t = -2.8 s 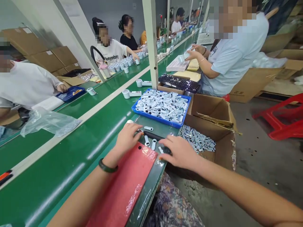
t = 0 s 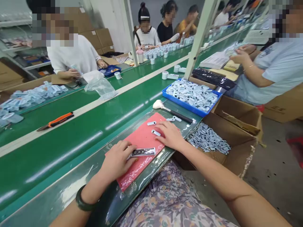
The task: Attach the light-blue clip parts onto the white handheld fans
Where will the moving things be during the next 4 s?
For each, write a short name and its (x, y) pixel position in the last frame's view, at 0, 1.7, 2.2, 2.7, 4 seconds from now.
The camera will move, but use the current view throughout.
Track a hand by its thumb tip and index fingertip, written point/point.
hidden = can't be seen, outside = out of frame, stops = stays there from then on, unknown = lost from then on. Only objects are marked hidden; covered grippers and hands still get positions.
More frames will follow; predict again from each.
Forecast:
white handheld fan: (141, 153) (142, 158) (145, 155) (145, 155) (153, 151)
light-blue clip part: (156, 133) (143, 157) (142, 154) (141, 154) hidden
left hand: (135, 156)/(136, 150) (144, 162)/(144, 154) unknown
right hand: (155, 137)/(152, 130) (143, 161)/(141, 149) (144, 157)/(140, 146) (144, 155)/(140, 146) (193, 149)/(197, 147)

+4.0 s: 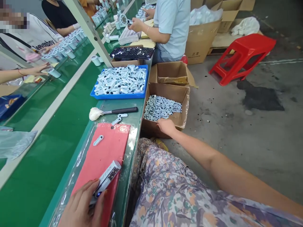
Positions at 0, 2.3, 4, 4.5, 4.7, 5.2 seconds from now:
white handheld fan: (105, 180) (98, 170) (58, 153) stops
white handheld fan: hidden hidden outside (49, 212) outside (31, 218)
light-blue clip part: (98, 140) (98, 140) (106, 150) (90, 167) (92, 180) (102, 183)
left hand: (103, 195)/(101, 184) (92, 173)/(94, 170) outside (100, 182)/(92, 177) (94, 186)/(86, 185) (99, 187)/(97, 185)
right hand: (159, 129)/(161, 125) (158, 142)/(160, 143) (102, 153)/(109, 149) (89, 166)/(93, 165) (94, 175)/(95, 176) (105, 175)/(93, 178)

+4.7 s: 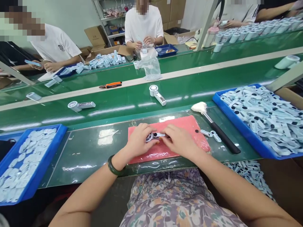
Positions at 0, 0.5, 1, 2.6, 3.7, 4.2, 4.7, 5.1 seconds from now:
white handheld fan: (155, 137) (163, 141) (161, 145) (162, 90) stops
white handheld fan: (81, 106) (81, 106) (81, 106) (119, 106) (166, 137) (165, 142) (163, 142) (161, 143)
light-blue clip part: (159, 134) (160, 143) (163, 143) hidden hidden hidden hidden hidden
light-blue clip part: (206, 133) (206, 133) (206, 133) (179, 132) (163, 141) (165, 140) (165, 140) (163, 141)
left hand: (158, 141)/(156, 133) (159, 145)/(159, 142) (159, 146)/(161, 141) (128, 115)/(128, 111) (161, 142)/(162, 140) (158, 143)/(162, 141) (159, 143)/(162, 140) (159, 144)/(163, 138)
right hand: (163, 135)/(162, 135) (163, 142)/(159, 133) (163, 146)/(156, 138) (184, 134)/(180, 133) (165, 142)/(160, 131) (165, 144)/(159, 137) stops

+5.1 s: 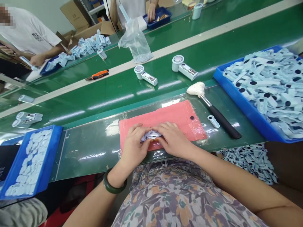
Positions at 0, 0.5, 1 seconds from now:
white handheld fan: (151, 136) (159, 133) (121, 88)
light-blue clip part: (152, 134) (162, 131) hidden
left hand: (148, 137)/(152, 130) (147, 137)/(151, 130) (119, 78)/(122, 83)
right hand: (157, 137)/(150, 130) (173, 130)/(167, 118) (214, 122)/(214, 120)

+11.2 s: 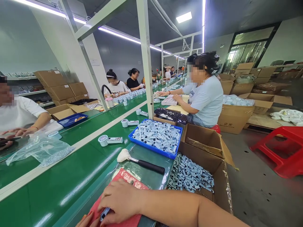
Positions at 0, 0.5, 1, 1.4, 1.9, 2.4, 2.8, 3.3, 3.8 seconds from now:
light-blue clip part: (105, 214) (105, 213) (102, 211) (107, 204) (113, 197) (108, 195) outside outside outside
right hand: (97, 224)/(98, 213) outside/(97, 214) (100, 215)/(98, 211) (109, 199)/(109, 203) (115, 204)/(110, 198) (112, 197)/(108, 197) (105, 226)/outside outside outside

